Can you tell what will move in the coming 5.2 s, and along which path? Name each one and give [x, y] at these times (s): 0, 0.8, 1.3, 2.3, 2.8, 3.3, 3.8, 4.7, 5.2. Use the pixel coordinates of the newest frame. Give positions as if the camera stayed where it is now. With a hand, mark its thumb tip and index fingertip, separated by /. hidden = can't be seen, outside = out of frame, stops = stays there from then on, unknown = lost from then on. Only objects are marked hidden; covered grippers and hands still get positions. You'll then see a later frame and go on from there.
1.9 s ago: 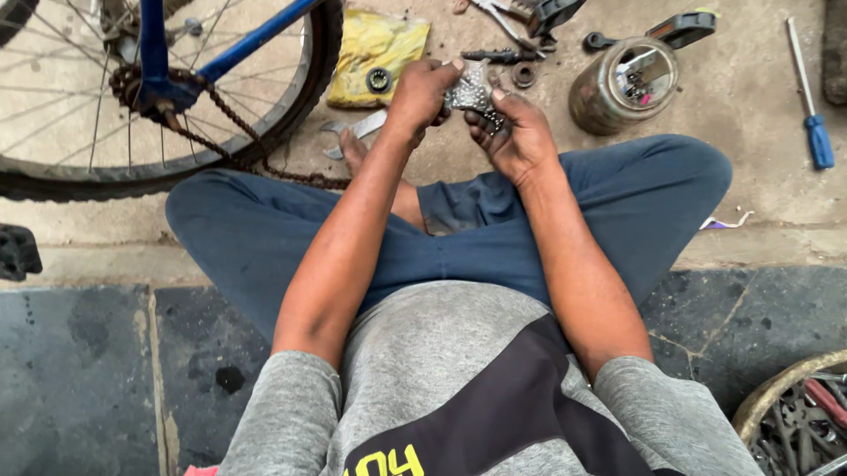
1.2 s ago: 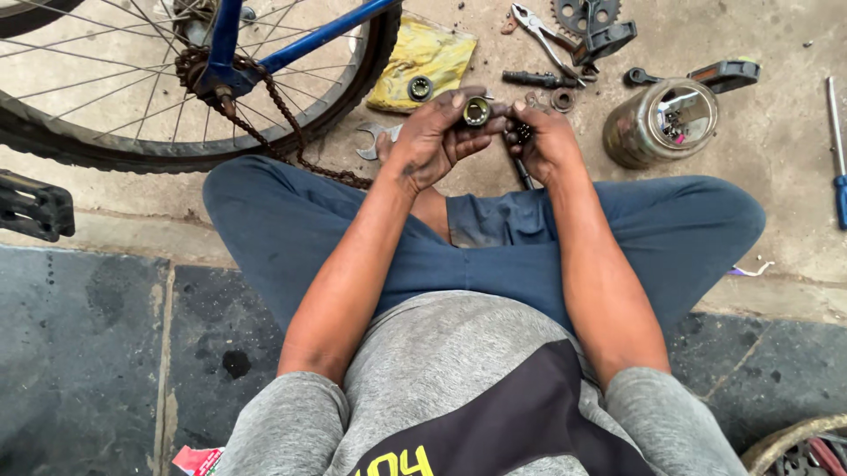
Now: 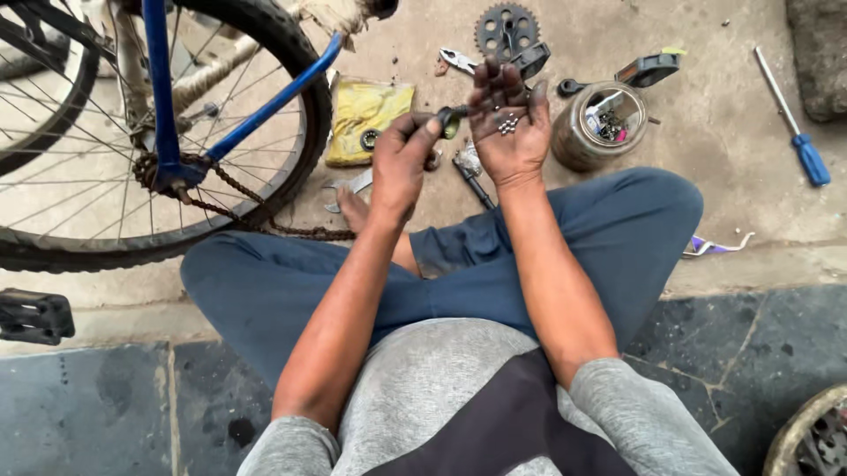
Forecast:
round black bearing cup: [449, 123] [465, 123] [461, 128] [432, 140] [433, 142] [428, 145] [425, 140] [430, 150] [388, 156]
handful of loose steel balls: [507, 124] [477, 142] [471, 146] hidden hidden hidden hidden hidden hidden
left hand: [435, 123]/[441, 124] [453, 119]/[452, 126] [447, 113]/[448, 124] [425, 112]/[407, 134] [423, 118]/[413, 140] [418, 123]/[419, 146] [405, 126]/[417, 140] [417, 153]/[426, 155] [365, 146]/[388, 147]
right hand: [546, 78]/[516, 66] [486, 119]/[472, 94] [469, 130]/[460, 94] [443, 132]/[434, 126] [439, 139]/[437, 126] [433, 145]/[435, 131] [441, 138]/[439, 131] [430, 143]/[434, 140] [607, 58]/[613, 71]

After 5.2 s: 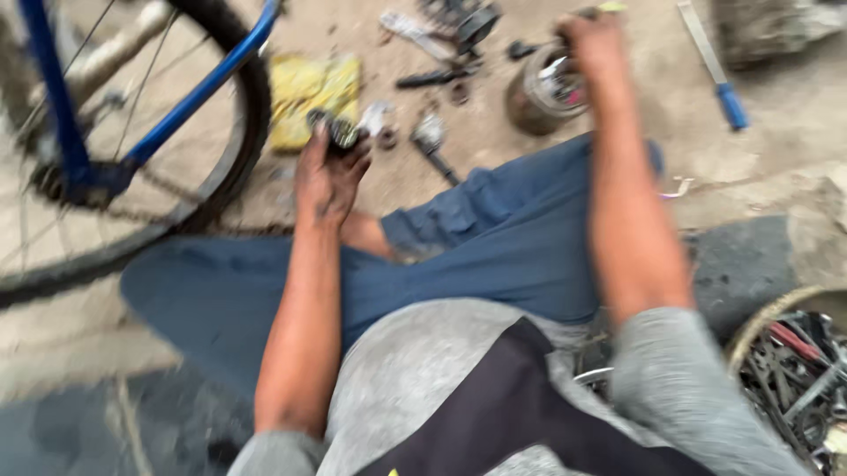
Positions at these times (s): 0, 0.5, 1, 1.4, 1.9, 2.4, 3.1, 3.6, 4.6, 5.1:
round black bearing cup: [343, 135] [289, 125] [355, 124] [340, 91] outside outside outside outside stops
left hand: [315, 126]/[341, 125] [264, 123]/[290, 118] [340, 118]/[361, 124] [317, 106]/[353, 116] [313, 106]/[334, 106] [317, 104]/[339, 104] [322, 101]/[343, 100] [318, 102]/[339, 101] [325, 101]/[344, 101] [332, 102]/[347, 103]
right hand: [557, 15]/[563, 29] [544, 51]/[553, 59] [368, 136]/[358, 122] [346, 97]/[342, 72] outside outside outside outside outside outside

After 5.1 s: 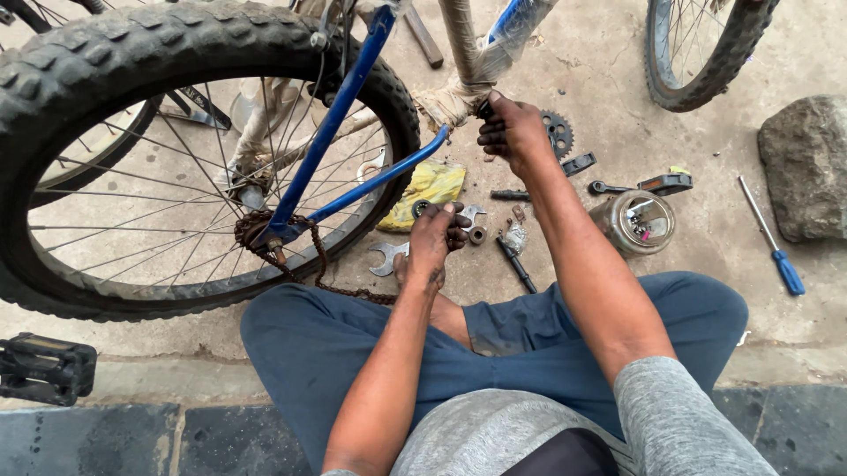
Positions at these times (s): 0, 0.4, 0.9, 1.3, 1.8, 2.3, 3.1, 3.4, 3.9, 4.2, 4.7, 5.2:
hammer with wooden handle: hidden hidden hidden hidden outside [442, 70] [521, 184] [509, 176] [540, 175] [565, 194] [557, 219] [563, 235]
left hand: [450, 205]/[459, 207] [471, 136]/[453, 101] [457, 83]/[446, 61] [492, 122]/[450, 78] [493, 131]/[456, 111] [487, 138]/[456, 117] [479, 94]/[448, 89] [468, 87]/[451, 74] [469, 88]/[442, 59] [500, 159]/[466, 140] [435, 81]/[449, 78] [461, 147]/[456, 145]
right hand: [492, 86]/[485, 111] [478, 108]/[504, 101] [483, 117]/[493, 106] [493, 112]/[499, 112] [421, 55]/[427, 47] [440, 126]/[442, 112] [473, 234]/[485, 222] [463, 223]/[474, 215] [493, 216]/[501, 211] [529, 207]/[535, 200] [532, 239]/[535, 232] [550, 252]/[549, 255]

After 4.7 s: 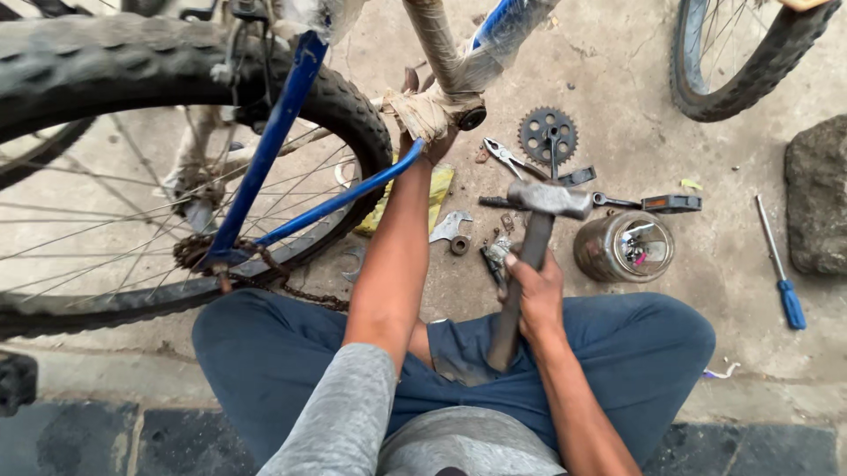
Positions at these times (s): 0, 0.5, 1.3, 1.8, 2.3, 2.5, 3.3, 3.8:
hammer with wooden handle: [533, 249] [541, 259] [567, 276] [569, 273] [552, 268] [550, 263] [546, 267] [541, 267]
black metal axle spindle: [495, 274] [495, 274] [504, 293] [475, 248] [440, 132] [462, 168] [449, 181] [453, 151]
left hand: [418, 72]/[436, 68] [447, 145]/[443, 141] [493, 270]/[473, 263] [479, 234]/[469, 219] [392, 108]/[406, 102] [451, 164]/[438, 132] [438, 170]/[443, 165] [446, 155]/[431, 145]
right hand: [508, 260]/[514, 251] [531, 271]/[529, 272] [556, 266]/[548, 269] [554, 259]/[547, 262] [538, 262]/[530, 264] [538, 261]/[529, 262] [530, 263]/[521, 265] [524, 263]/[515, 265]

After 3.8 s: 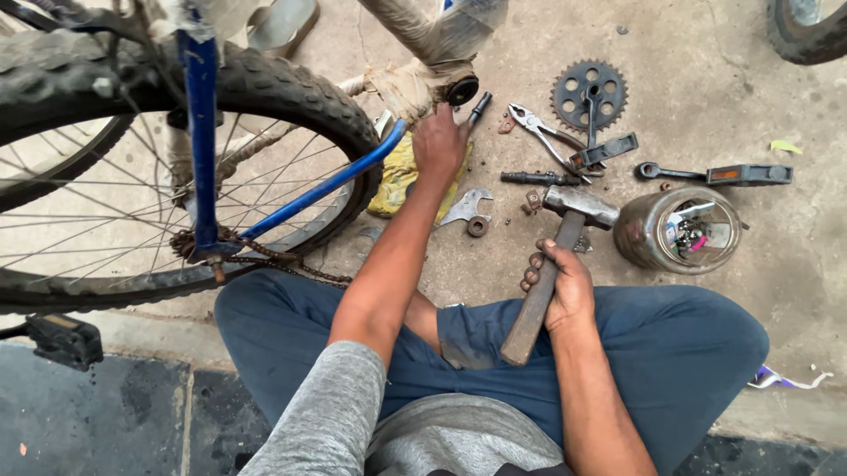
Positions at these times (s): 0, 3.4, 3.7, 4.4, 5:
hammer with wooden handle: [559, 254] [504, 264] stops
right hand: [550, 244]/[541, 246] [506, 246]/[524, 224] [462, 149]/[459, 146] [472, 111]/[479, 106] [461, 107]/[466, 98]

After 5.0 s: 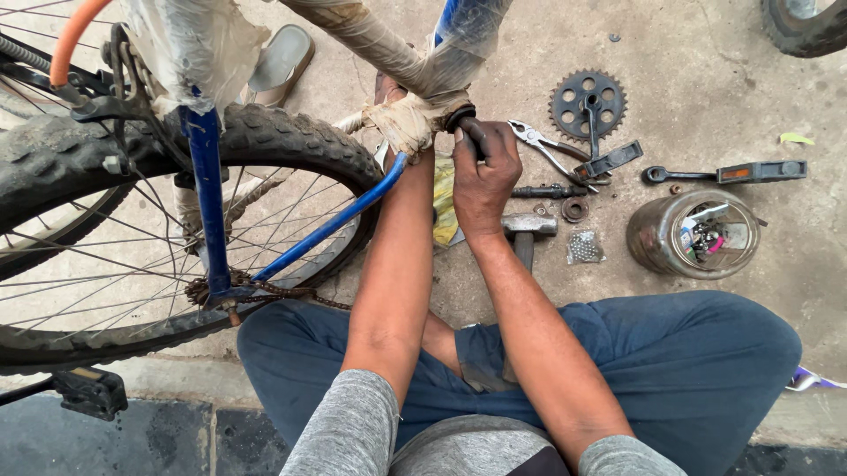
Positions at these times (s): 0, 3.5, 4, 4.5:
hammer with wooden handle: [524, 258] [524, 258] [524, 258] [513, 275]
black metal axle spindle: hidden hidden [383, 123] [464, 122]

